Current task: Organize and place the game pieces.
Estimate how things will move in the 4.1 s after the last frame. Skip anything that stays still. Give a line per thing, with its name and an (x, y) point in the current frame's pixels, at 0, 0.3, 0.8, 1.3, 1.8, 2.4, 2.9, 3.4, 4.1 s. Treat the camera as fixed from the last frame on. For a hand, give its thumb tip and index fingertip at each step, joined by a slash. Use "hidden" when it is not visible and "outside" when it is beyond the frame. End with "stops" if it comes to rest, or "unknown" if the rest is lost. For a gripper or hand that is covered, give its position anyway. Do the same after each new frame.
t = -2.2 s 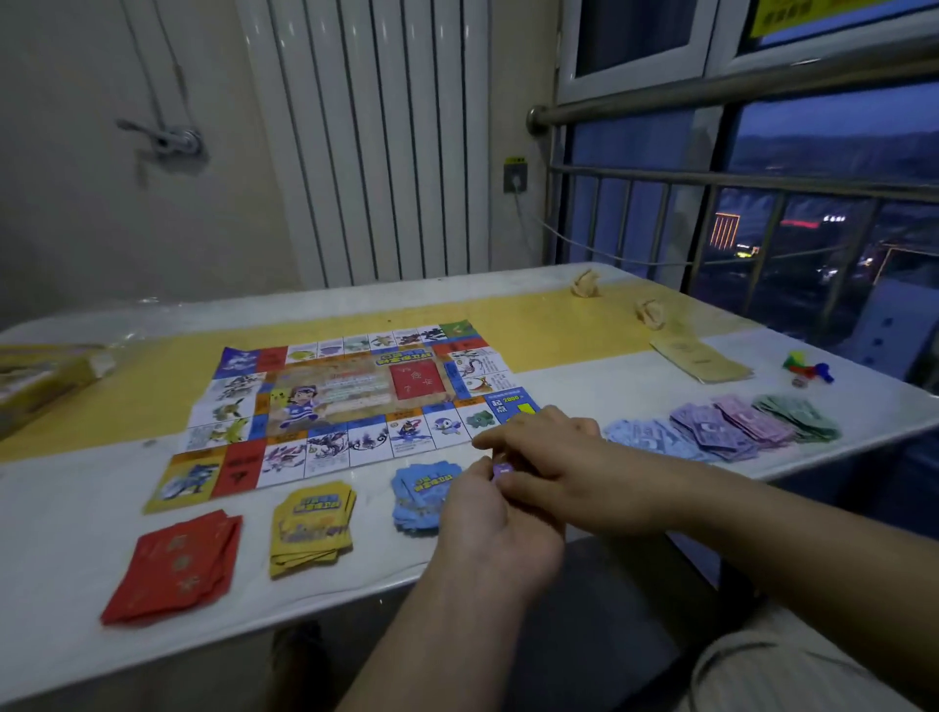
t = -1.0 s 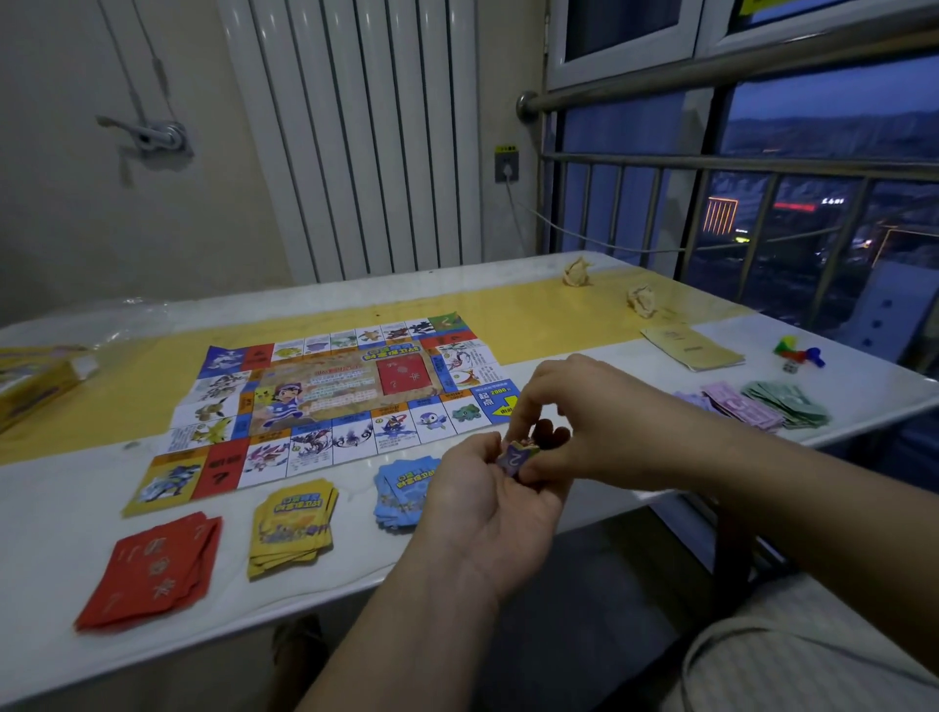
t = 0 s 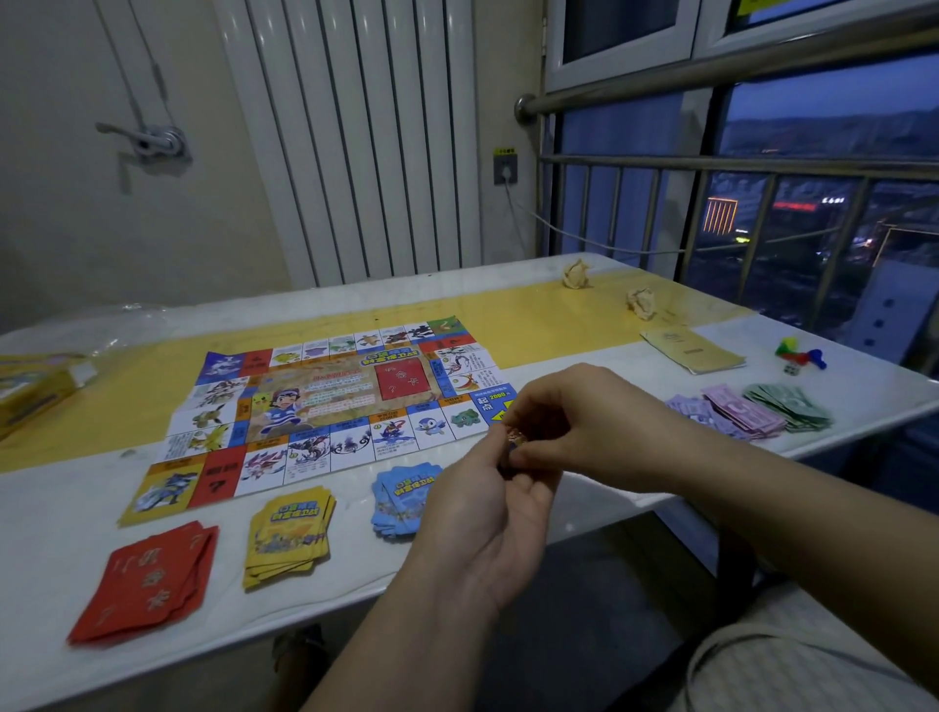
handful of colored star tokens: (512, 445) (521, 440) (571, 390) (602, 369) (611, 367) (627, 357) (620, 367) (623, 366) (547, 375)
purple star token: hidden hidden hidden (649, 349) (647, 398) stops
yellow star token: hidden hidden hidden (604, 366) (619, 362) (633, 344) (678, 387) (689, 371) hidden
green star token: hidden hidden hidden hidden hidden hidden (635, 351) (647, 350) (593, 376)
left hand: (510, 419)/(542, 412) (516, 408)/(554, 395) (578, 359)/(596, 361) (608, 370)/(613, 358) (618, 357)/(625, 359) (641, 350)/(656, 355) (632, 357)/(644, 359) (643, 355)/(661, 362) (562, 371)/(567, 373)
right hand: (503, 454)/(493, 436) (521, 448)/(511, 425) (571, 373)/(574, 376) (646, 343)/(647, 351) (618, 335)/(618, 344) (638, 346)/(627, 343) (672, 373)/(672, 373) (642, 347)/(644, 347) (589, 371)/(585, 371)

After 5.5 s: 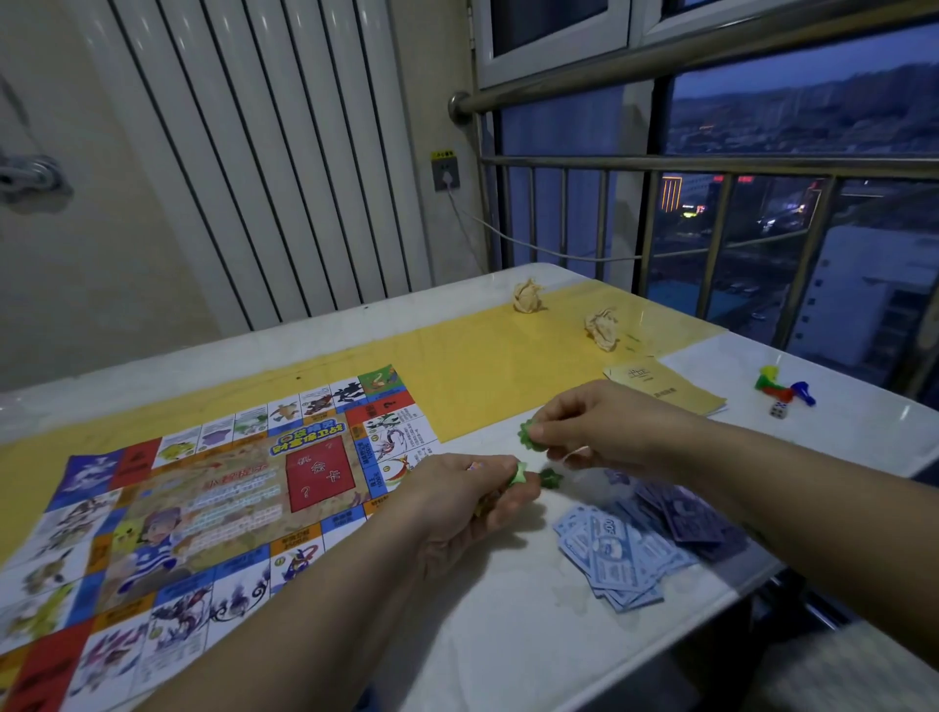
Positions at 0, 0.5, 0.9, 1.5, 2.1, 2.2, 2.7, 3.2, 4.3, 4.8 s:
handful of colored star tokens: (506, 480) (487, 491) (483, 484) (569, 459) (616, 464) (617, 461) (611, 430) (605, 432) (543, 460) (527, 480)
green star token: (516, 474) (521, 447) (547, 483) hidden hidden hidden hidden hidden hidden hidden
orange star token: hidden hidden (496, 471) (606, 450) (658, 426) (661, 423) (707, 405) (713, 434) stops
purple star token: hidden hidden hidden hidden hidden hidden (628, 412) (618, 420) (608, 433) (622, 468)
left hand: (518, 466)/(529, 473) (518, 433)/(524, 452) (502, 475)/(527, 455) (594, 449)/(611, 454) (650, 438)/(666, 443) (651, 431)/(665, 438) (621, 405)/(646, 410) (614, 440)/(639, 423) (565, 452)/(579, 447) (557, 441)/(581, 449)
right hand: (526, 437)/(523, 445) (525, 451)/(520, 459) (533, 431)/(525, 420) (594, 442)/(593, 448) (650, 418)/(648, 429) (651, 417)/(648, 427) (689, 394)/(685, 399) (692, 409)/(671, 411) (598, 420)/(594, 421) (538, 436)/(537, 434)

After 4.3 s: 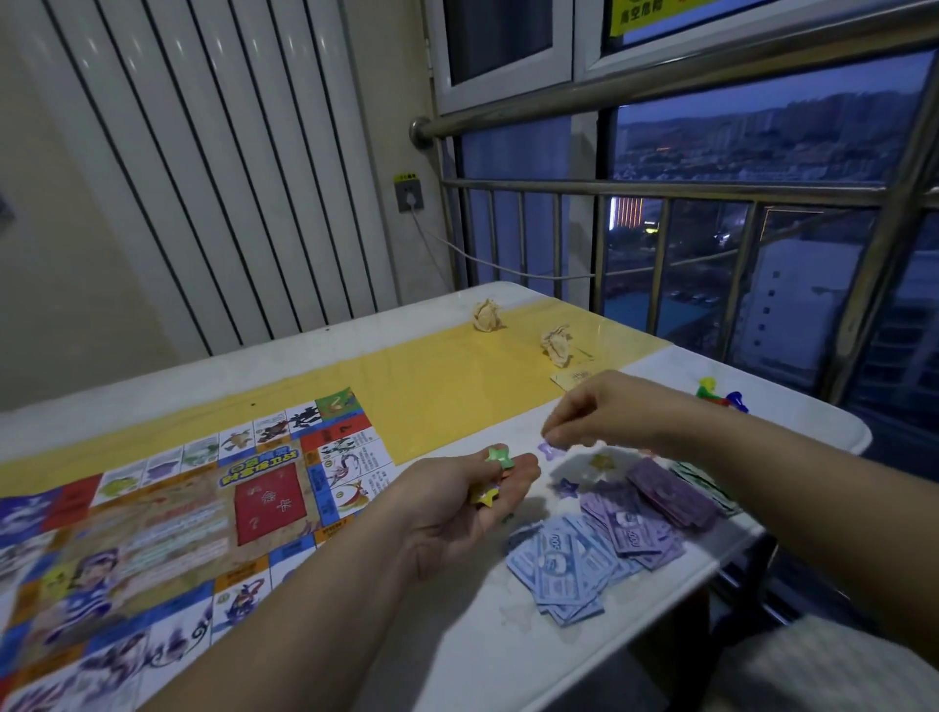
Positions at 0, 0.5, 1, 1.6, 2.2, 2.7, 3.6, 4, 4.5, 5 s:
handful of colored star tokens: (491, 479) (475, 500) (434, 497) (468, 487) (493, 474) (518, 486) (543, 475) (490, 487) (492, 478) (436, 482)
purple star token: (550, 449) (566, 482) (566, 482) (566, 482) (566, 482) hidden hidden hidden hidden hidden
purple star token: hidden hidden hidden (463, 494) hidden hidden (550, 467) (544, 458) hidden hidden
left hand: (511, 470)/(526, 464) (503, 460)/(525, 466) (449, 475)/(483, 457) (476, 472)/(505, 447) (505, 474)/(525, 455) (541, 473)/(559, 457) (547, 467)/(565, 454) (502, 459)/(525, 457) (521, 478)/(541, 463) (443, 471)/(471, 456)
right hand: (543, 436)/(539, 438) (484, 455)/(484, 453) (444, 474)/(441, 461) (476, 462)/(480, 465) (590, 441)/(593, 454) (527, 459)/(526, 465) (542, 439)/(541, 445) (537, 444)/(540, 453) (503, 472)/(500, 469) (494, 449)/(491, 452)

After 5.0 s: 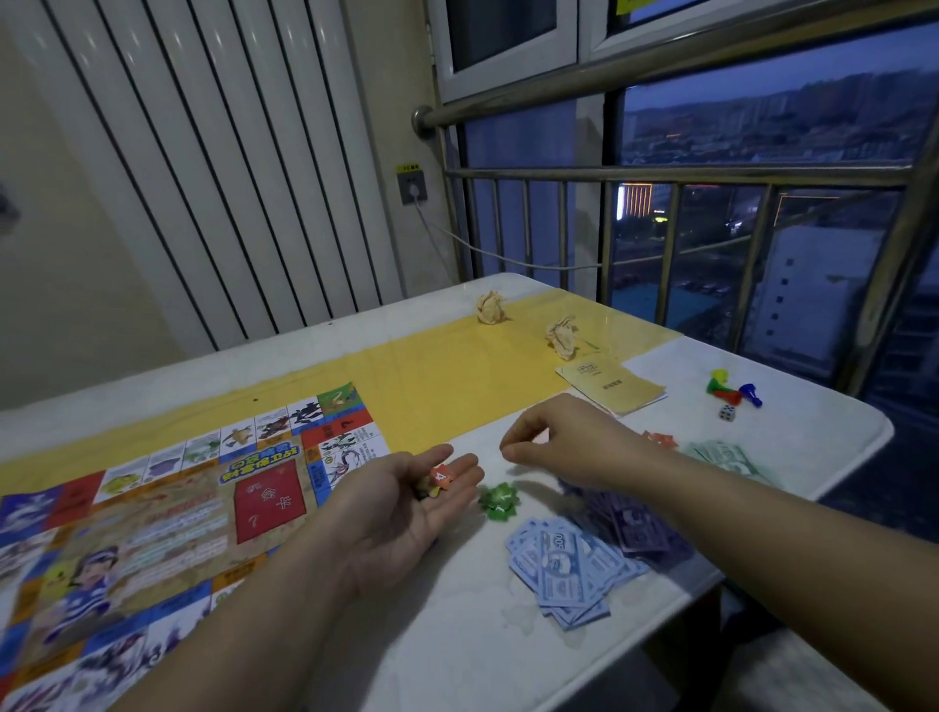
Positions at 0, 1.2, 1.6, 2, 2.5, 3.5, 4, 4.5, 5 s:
handful of colored star tokens: (436, 480) (589, 401) (579, 424) (569, 430) (556, 442) (510, 445) (496, 460) (548, 438) (480, 465)
left hand: (443, 468)/(472, 453) (605, 396)/(614, 388) (579, 408)/(603, 406) (574, 432)/(597, 423) (568, 419)/(575, 438) (516, 448)/(553, 431) (514, 436)/(537, 435) (554, 444)/(561, 428) (501, 450)/(525, 442)
right hand: (495, 445)/(492, 448) (602, 390)/(611, 397) (641, 402)/(641, 409) (574, 415)/(577, 421) (563, 414)/(562, 427) (510, 422)/(510, 422) (509, 436)/(516, 435) (630, 392)/(630, 385) (528, 408)/(522, 411)

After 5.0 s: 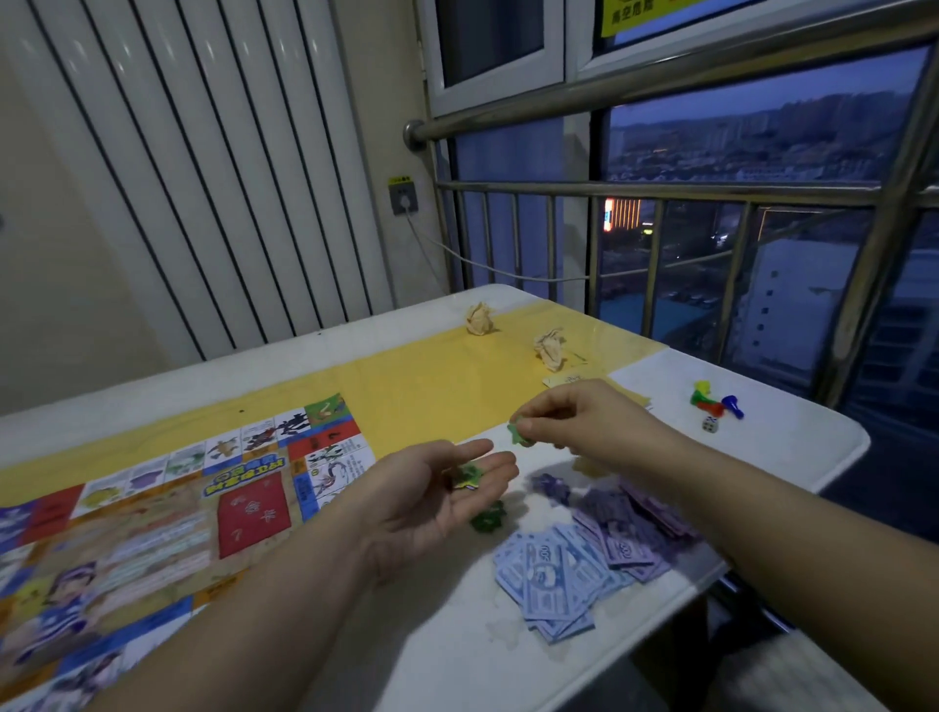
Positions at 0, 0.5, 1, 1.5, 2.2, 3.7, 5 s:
handful of colored star tokens: (465, 477) (435, 473) (444, 472) (514, 455) (504, 467) (494, 485) hidden
left hand: (485, 462)/(510, 454) (445, 483)/(472, 472) (454, 483)/(474, 453) (516, 460)/(538, 425) (526, 448)/(547, 445) (498, 473)/(503, 450) (554, 419)/(561, 411)
right hand: (513, 420)/(507, 423) (429, 464)/(431, 470) (452, 456)/(449, 450) (609, 410)/(605, 411) (538, 426)/(536, 427) (512, 428)/(514, 425) (698, 372)/(699, 363)

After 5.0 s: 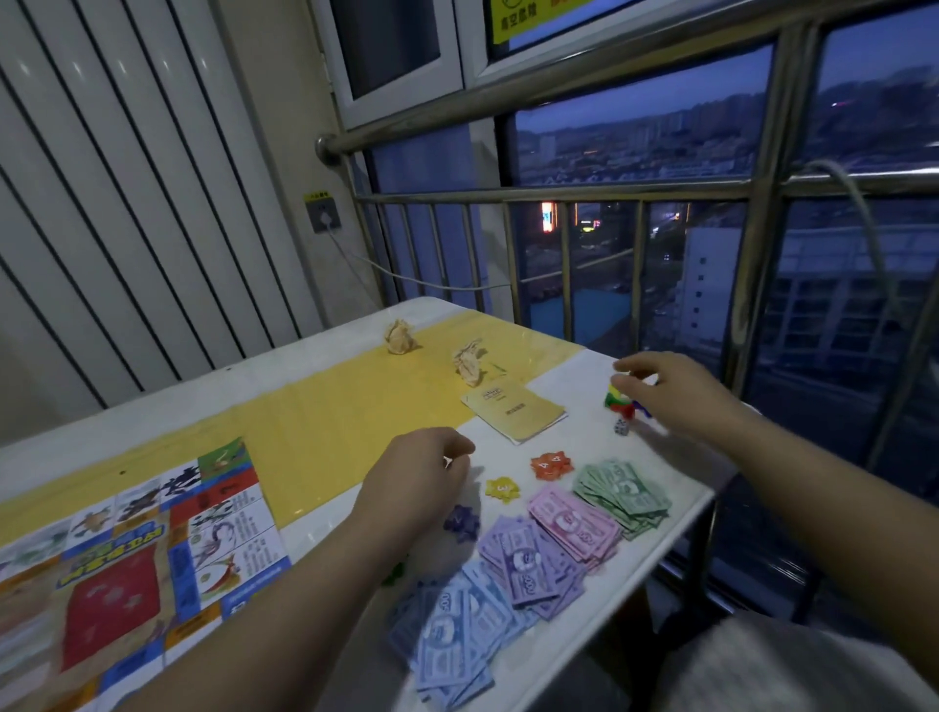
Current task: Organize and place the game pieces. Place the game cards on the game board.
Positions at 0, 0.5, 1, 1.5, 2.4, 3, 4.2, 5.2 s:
game pawns and die: (625, 408) (612, 407) (606, 408) (521, 354) hidden outside outside outside
green pawn: (615, 399) (608, 407) (605, 408) (521, 353) hidden hidden (248, 589) (243, 601)
left hand: (464, 443)/(474, 433) (524, 415)/(536, 414) (539, 417)/(560, 417) (411, 405)/(432, 391) unknown
right hand: (607, 376)/(611, 365) (574, 417)/(587, 394) (582, 405)/(605, 411) (478, 360)/(516, 382) unknown

